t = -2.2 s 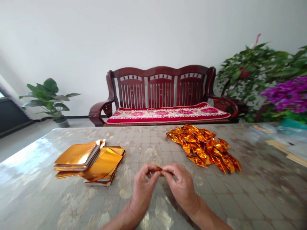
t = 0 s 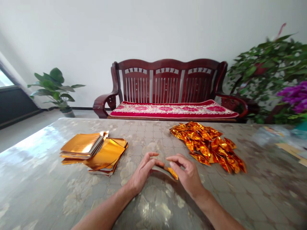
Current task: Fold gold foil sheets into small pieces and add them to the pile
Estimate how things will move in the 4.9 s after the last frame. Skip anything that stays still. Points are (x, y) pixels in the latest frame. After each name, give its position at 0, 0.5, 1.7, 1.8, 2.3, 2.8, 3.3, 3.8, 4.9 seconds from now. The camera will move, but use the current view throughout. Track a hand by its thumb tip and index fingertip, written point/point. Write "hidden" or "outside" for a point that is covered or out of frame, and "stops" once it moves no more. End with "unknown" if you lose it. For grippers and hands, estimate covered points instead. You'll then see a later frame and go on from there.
folded gold foil sheet: (168, 171) (166, 181) (167, 179) (167, 179) (165, 180) (165, 182) (164, 182) stops
left hand: (155, 158)/(157, 155) (162, 165)/(163, 156) (161, 182)/(162, 172) (160, 182)/(161, 172) (155, 162)/(156, 167) (156, 165)/(157, 164) (156, 165)/(157, 164) (155, 165)/(156, 164) (153, 163)/(161, 163)
right hand: (172, 161)/(167, 161) (164, 169)/(159, 170) (167, 165)/(167, 168) (167, 165)/(167, 168) (167, 164)/(166, 168) (167, 165)/(165, 168) (165, 165)/(164, 169) (164, 167)/(163, 170) (165, 172)/(162, 172)

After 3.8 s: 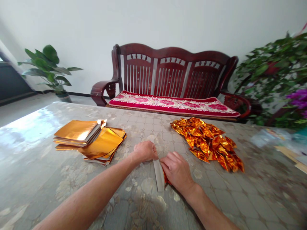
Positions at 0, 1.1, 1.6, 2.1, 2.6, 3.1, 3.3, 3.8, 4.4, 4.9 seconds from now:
folded gold foil sheet: (161, 174) (160, 175) (162, 176) (162, 176) (162, 176) (164, 177) (164, 176) (163, 177) (162, 175) (160, 166)
left hand: (154, 158)/(154, 157) (151, 156)/(160, 156) (155, 165)/(158, 163) (155, 165)/(159, 162) (154, 164)/(157, 164) (161, 168)/(158, 164) (161, 170)/(159, 163) (159, 170)/(159, 162) (162, 173)/(161, 162) (155, 169)/(159, 167)
right hand: (162, 161)/(161, 163) (163, 165)/(160, 165) (166, 169)/(160, 163) (167, 170)/(162, 167) (166, 169)/(161, 170) (171, 168)/(164, 168) (170, 168)/(162, 166) (175, 173)/(163, 171) (167, 172)/(165, 170) (167, 169)/(167, 174)

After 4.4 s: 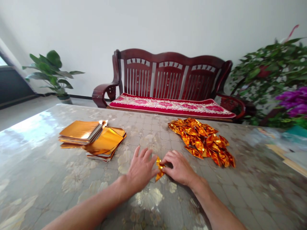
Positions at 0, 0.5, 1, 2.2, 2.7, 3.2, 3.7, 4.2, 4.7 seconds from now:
folded gold foil sheet: (159, 170) (157, 162) (158, 161) (159, 165) (158, 165) (159, 168) (162, 168) (164, 159) (169, 161)
left hand: (160, 168)/(158, 158) (153, 164)/(157, 163) (154, 162)/(150, 156) (154, 163)/(153, 164) (153, 160)/(153, 160) (155, 162)/(154, 164) (160, 175)/(158, 170) (156, 162)/(158, 165) (166, 159)/(165, 160)
right hand: (164, 167)/(162, 165) (164, 164)/(164, 169) (165, 161)/(159, 147) (161, 159)/(163, 162) (162, 159)/(163, 161) (161, 162)/(165, 166) (163, 168)/(163, 168) (165, 158)/(164, 158) (169, 152)/(166, 155)

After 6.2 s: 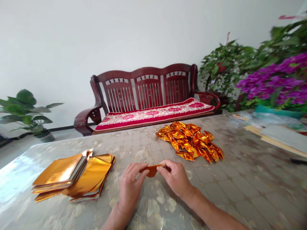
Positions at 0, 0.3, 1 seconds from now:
folded gold foil sheet: (152, 171) (154, 172) (156, 183)
left hand: (148, 169)/(148, 167) (153, 170)/(155, 172) (153, 168)/(155, 174)

